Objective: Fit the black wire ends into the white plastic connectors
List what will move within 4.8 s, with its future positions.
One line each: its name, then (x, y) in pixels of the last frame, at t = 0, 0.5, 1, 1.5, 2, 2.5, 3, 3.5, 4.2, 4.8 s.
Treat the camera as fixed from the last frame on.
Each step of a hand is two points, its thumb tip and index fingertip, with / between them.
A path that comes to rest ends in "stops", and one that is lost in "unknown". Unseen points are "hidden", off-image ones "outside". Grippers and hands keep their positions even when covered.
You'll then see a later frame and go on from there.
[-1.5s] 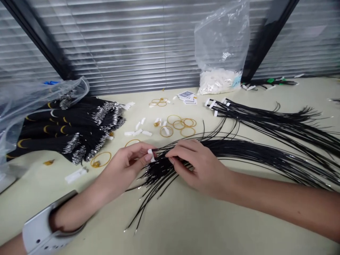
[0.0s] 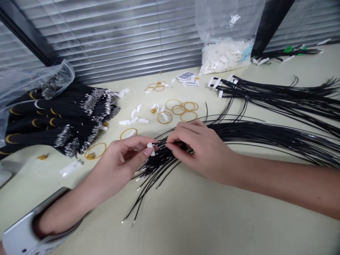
left hand: (156, 150)/(159, 146) (157, 150)/(160, 146) (157, 150)/(160, 148) (157, 151)/(162, 149) (158, 152)/(162, 149) (158, 154)/(166, 151) (157, 151)/(161, 148) (158, 152)/(161, 149) (158, 154)/(166, 151) (151, 146)/(154, 143)
right hand: (170, 143)/(172, 147) (170, 145)/(172, 148) (171, 145)/(172, 148) (170, 146)/(172, 150) (171, 148)/(174, 152) (167, 147)/(170, 151) (167, 147)/(171, 150) (168, 145)/(173, 149) (162, 147)/(167, 150) (165, 173)/(168, 173)

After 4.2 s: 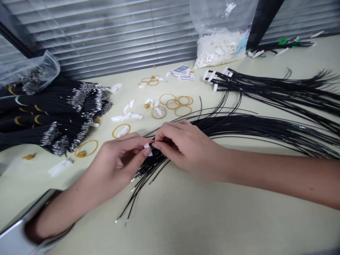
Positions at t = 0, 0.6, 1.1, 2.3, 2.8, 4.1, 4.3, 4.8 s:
white plastic connector with black wires: (148, 149) (139, 140) (137, 141) (136, 143) (136, 144) (139, 148) (142, 151) (142, 151)
left hand: (150, 150)/(159, 146) (142, 142)/(147, 139) (141, 141)/(143, 141) (139, 147)/(142, 140) (139, 143)/(143, 141) (144, 147)/(148, 144) (145, 150)/(151, 144) (145, 151)/(149, 147)
right hand: (154, 142)/(160, 146) (157, 168)/(161, 169) (164, 145)/(158, 148) (160, 142)/(164, 145) (166, 138)/(165, 142) stops

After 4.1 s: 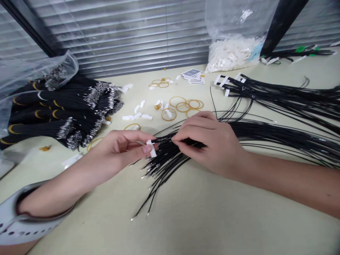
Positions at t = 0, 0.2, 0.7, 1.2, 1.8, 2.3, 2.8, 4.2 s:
white plastic connector with black wires: (151, 148) (153, 151) (154, 151) (151, 144) (147, 139) (150, 144) (155, 147) (156, 149)
thin black wire: hidden hidden hidden hidden hidden (166, 145) (171, 150) (170, 153)
left hand: (156, 147)/(160, 144) (157, 150)/(162, 145) (157, 151)/(160, 147) (156, 144)/(157, 144) (152, 139)/(153, 139) (155, 145)/(156, 142) (158, 149)/(162, 145) (162, 150)/(166, 149)
right hand: (179, 137)/(177, 144) (179, 136)/(177, 145) (178, 138)/(176, 145) (174, 143)/(175, 146) (170, 159)/(172, 165) (180, 146)/(169, 149) (177, 148)/(176, 146) (177, 152)/(172, 143)

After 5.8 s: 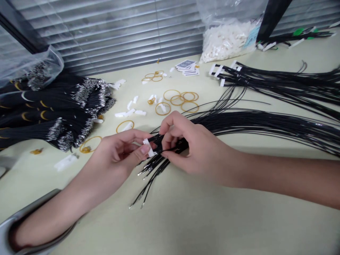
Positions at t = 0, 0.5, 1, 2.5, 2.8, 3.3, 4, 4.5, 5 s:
white plastic connector with black wires: (149, 147) (150, 148) (153, 151) (138, 80) (138, 48) (97, 27) hidden hidden hidden
left hand: (154, 148)/(154, 142) (155, 148)/(156, 143) (155, 151)/(159, 150) (148, 51)/(145, 65) (170, 36)/(160, 59) (161, 106)/(157, 112) (207, 95)/(154, 74) (195, 167)/(164, 124) (183, 152)/(178, 127)
right hand: (170, 152)/(164, 139) (170, 151)/(163, 138) (169, 153)/(167, 154) (166, 124)/(170, 112) (168, 80)/(174, 97) (139, 67)/(165, 83) unknown

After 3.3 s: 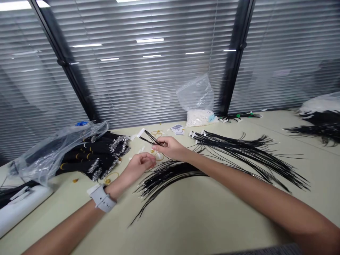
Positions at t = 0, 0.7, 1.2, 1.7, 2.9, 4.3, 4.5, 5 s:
white plastic connector with black wires: (141, 133) (140, 89) (189, 38) (260, 51) (193, 133) hidden hidden hidden
left hand: (159, 158)/(157, 160) (174, 156)/(158, 143) (172, 191)/(161, 166) (167, 183)/(167, 169) (147, 199)/(154, 175) (149, 156)/(149, 154) (150, 157)/(150, 158) (149, 159)/(148, 160)
right hand: (152, 146)/(160, 149) (140, 103)/(146, 111) (173, 56)/(171, 77) (242, 48)/(227, 54) (200, 155)/(193, 157) (180, 156)/(180, 161) (180, 151)/(181, 156) (176, 157)/(177, 162)

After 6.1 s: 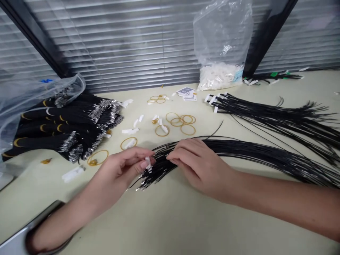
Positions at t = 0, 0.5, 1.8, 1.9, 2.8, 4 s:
thin black wire: hidden hidden (167, 174) (167, 175) (166, 154) (170, 161)
left hand: (152, 162)/(155, 158) (147, 159)/(150, 156) (148, 158)/(149, 155) (148, 159)/(149, 154) (149, 162)/(146, 159) (145, 161)/(145, 156)
right hand: (176, 159)/(170, 161) (172, 159)/(173, 163) (168, 171)/(169, 173) (171, 169)/(172, 174) (170, 154)/(173, 158) (175, 161)/(178, 168)

